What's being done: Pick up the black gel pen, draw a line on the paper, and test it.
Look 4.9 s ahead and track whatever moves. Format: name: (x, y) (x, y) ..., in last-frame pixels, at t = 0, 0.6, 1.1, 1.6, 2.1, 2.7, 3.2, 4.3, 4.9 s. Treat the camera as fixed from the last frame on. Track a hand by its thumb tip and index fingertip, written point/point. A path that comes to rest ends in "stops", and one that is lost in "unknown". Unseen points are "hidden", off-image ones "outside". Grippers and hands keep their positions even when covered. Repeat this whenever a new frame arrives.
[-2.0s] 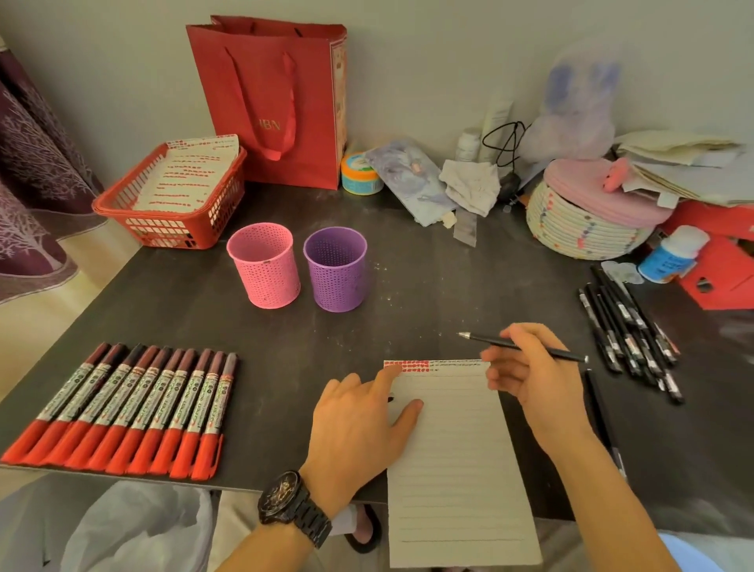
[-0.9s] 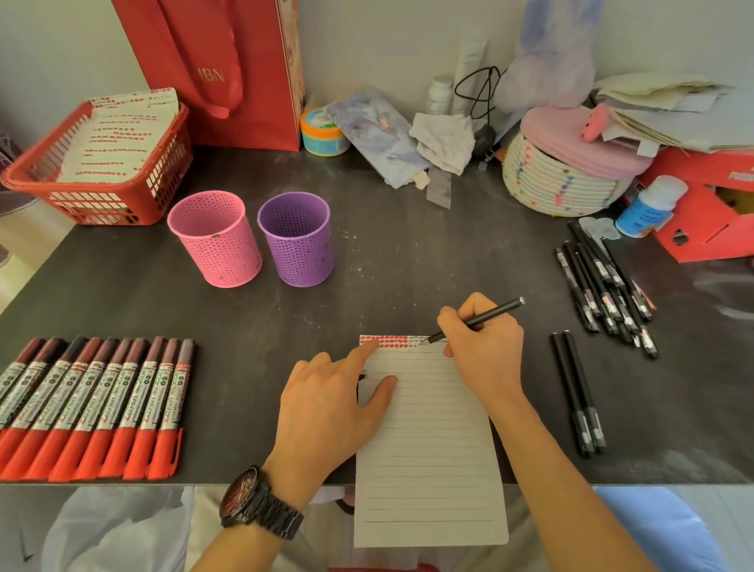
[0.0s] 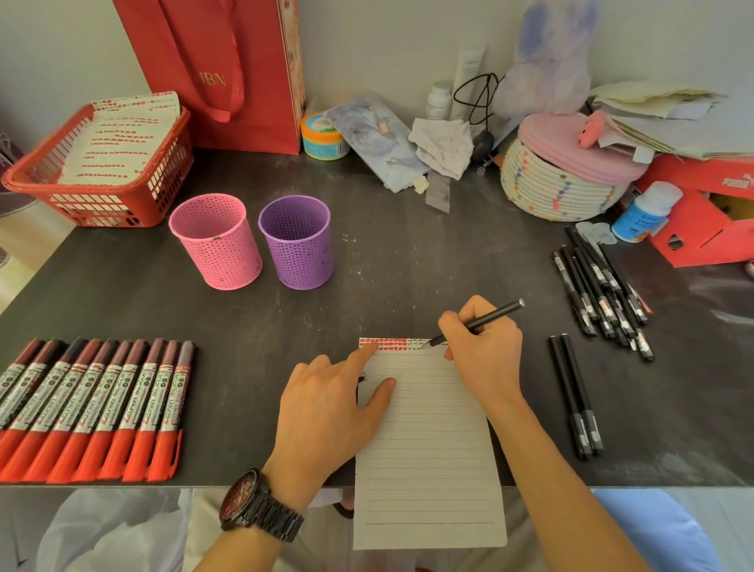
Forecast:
black gel pen: (474, 323) (475, 318) (462, 324) (442, 334) (411, 343) (450, 118) (519, 217) (601, 392) (591, 395)
left hand: (398, 382)/(378, 348) (362, 356)/(368, 349) (370, 360)/(372, 340) (374, 364)/(376, 343) (382, 356)/(390, 331) (376, 166)/(386, 129) (426, 251)/(409, 175) (388, 338)/(391, 323) (389, 338)/(391, 324)
right hand: (447, 316)/(452, 332) (459, 306)/(448, 309) (450, 316)/(444, 320) (431, 331)/(426, 331) (409, 341)/(399, 328) (443, 127)/(420, 112) (488, 210)/(467, 224) (587, 386)/(599, 379) (584, 378)/(592, 379)

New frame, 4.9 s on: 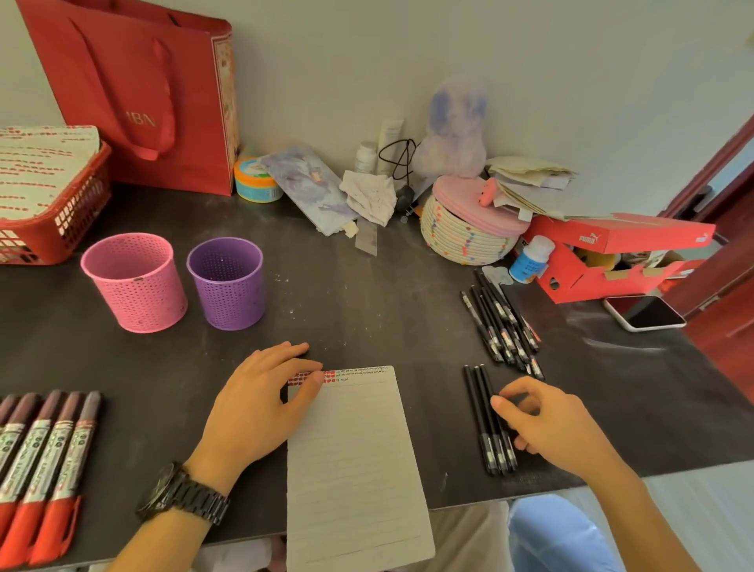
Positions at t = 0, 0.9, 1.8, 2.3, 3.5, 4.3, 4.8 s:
clear-barrel gel pen: hidden (453, 288) (368, 371) (415, 350) (396, 353) (396, 353) (412, 350)
left hand: (320, 375)/(323, 362) (319, 377)/(325, 356) (340, 388)/(302, 412) (340, 402)/(305, 389) (340, 404)/(303, 383) (340, 405)/(308, 381) (308, 375)/(305, 381)
right hand: (492, 400)/(499, 401) (454, 290)/(455, 294) (350, 365)/(339, 389) (389, 316)/(385, 340) (360, 351)/(367, 369) (364, 353)/(371, 370) (391, 336)/(377, 336)

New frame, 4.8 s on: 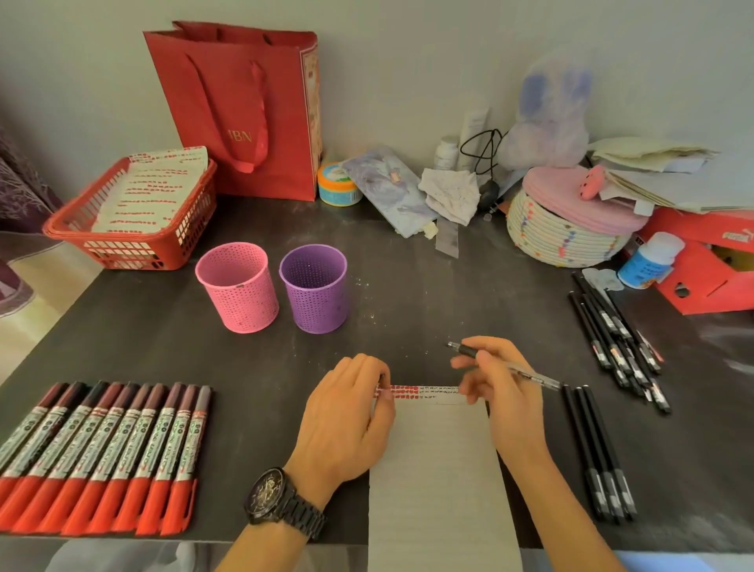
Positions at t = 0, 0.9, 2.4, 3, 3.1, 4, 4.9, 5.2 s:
clear-barrel gel pen: (504, 367) (487, 384) (660, 398) (649, 445) (642, 450) (622, 452) stops
black gel pen: hidden hidden hidden hidden hidden (630, 359) (536, 334) (452, 388)
left hand: (391, 386)/(388, 392) (396, 387)/(401, 358) (403, 392)/(402, 389) (403, 398)/(400, 387) (402, 397)/(400, 387) (401, 404)/(405, 392) (415, 410)/(415, 385) (426, 416)/(414, 391)
right hand: (479, 350)/(463, 348) (469, 379)/(466, 378) (626, 405)/(621, 416) (625, 445)/(639, 415) (617, 451)/(626, 430) (622, 388)/(636, 396) (516, 341)/(512, 351) (425, 408)/(419, 401)

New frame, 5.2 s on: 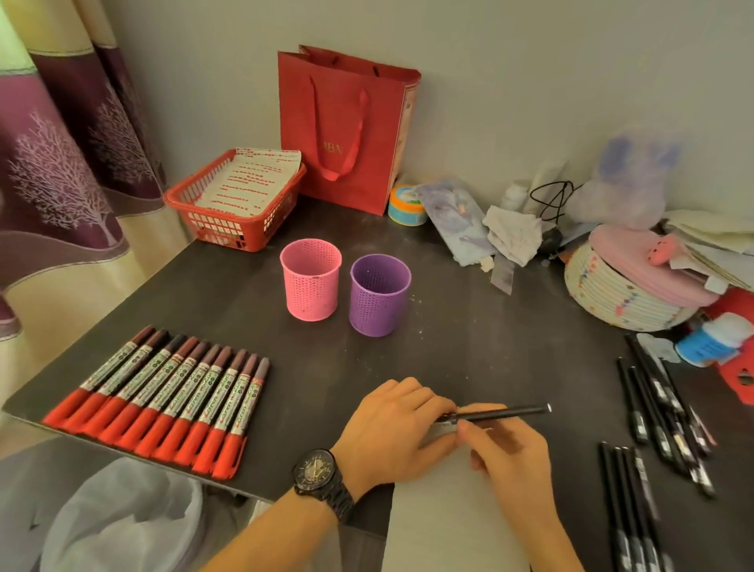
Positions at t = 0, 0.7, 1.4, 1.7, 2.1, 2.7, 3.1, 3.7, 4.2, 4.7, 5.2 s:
black gel pen: (492, 414) (494, 421) (546, 412) (539, 408) (534, 406) (535, 407) (537, 406) (549, 427) (538, 424) (533, 426) (510, 425)
left hand: (463, 433)/(453, 408) (468, 430)/(413, 436) (454, 434)/(431, 419) (450, 431)/(427, 420) (453, 431)/(431, 420) (454, 430)/(430, 421) (455, 431)/(432, 420) (446, 401)/(443, 410) (453, 411)/(450, 397) (456, 415)/(450, 400) (456, 421)/(455, 403)
right hand: (461, 426)/(459, 418) (482, 412)/(473, 425) (500, 377)/(505, 405) (500, 389)/(506, 416) (496, 391)/(501, 414) (498, 394)/(502, 415) (500, 395)/(505, 415) (538, 408)/(523, 410) (532, 409)/(518, 412) (518, 412)/(508, 414) (489, 413)/(484, 414)

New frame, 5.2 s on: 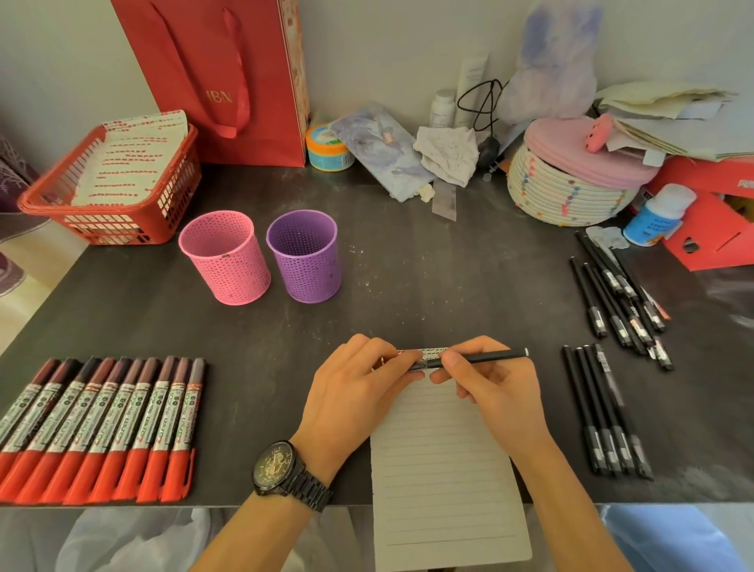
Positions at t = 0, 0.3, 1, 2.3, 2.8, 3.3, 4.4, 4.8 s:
black gel pen: (469, 359) (466, 359) (679, 377) (636, 411) stops
black gel pen: (587, 297) (587, 297) (587, 297) (590, 295) (557, 271) (450, 360) (519, 327) (502, 332)
left hand: (414, 369)/(412, 350) (408, 372)/(409, 352) (415, 366)/(405, 329) (413, 378)/(409, 371) (415, 373)/(411, 362) (433, 386)/(419, 352) (424, 381)/(394, 377) (422, 381)/(390, 376)
right hand: (444, 353)/(439, 355) (436, 354)/(433, 352) (651, 398)/(667, 386) (597, 314)/(603, 308) (559, 290)/(569, 274) (435, 369)/(434, 357) (477, 308)/(471, 321) (455, 321)/(466, 347)

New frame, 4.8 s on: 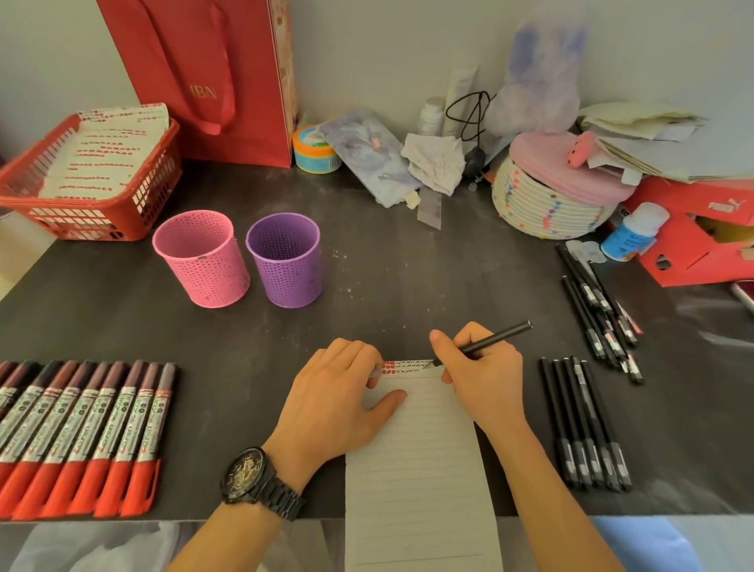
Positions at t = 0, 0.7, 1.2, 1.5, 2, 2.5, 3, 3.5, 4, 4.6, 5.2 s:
black gel pen: (482, 343) (475, 346) (475, 345) (476, 346) (477, 344) (488, 341) (467, 358) (471, 360) (459, 363) (440, 365) (645, 362)
left hand: (401, 391)/(369, 386) (401, 391)/(368, 386) (402, 391)/(372, 386) (404, 391)/(372, 388) (404, 391)/(372, 388) (403, 393)/(373, 386) (371, 363)/(379, 371) (381, 363)/(380, 348) (386, 369)/(389, 356) (390, 376)/(393, 361) (385, 381)/(383, 368)
right hand: (436, 331)/(446, 357) (430, 335)/(438, 357) (434, 336)/(441, 358) (436, 335)/(441, 358) (438, 335)/(444, 358) (463, 324)/(448, 329) (446, 347)/(441, 355) (453, 352)/(445, 354) (439, 357)/(432, 357) (409, 362)/(405, 359) (608, 363)/(617, 382)

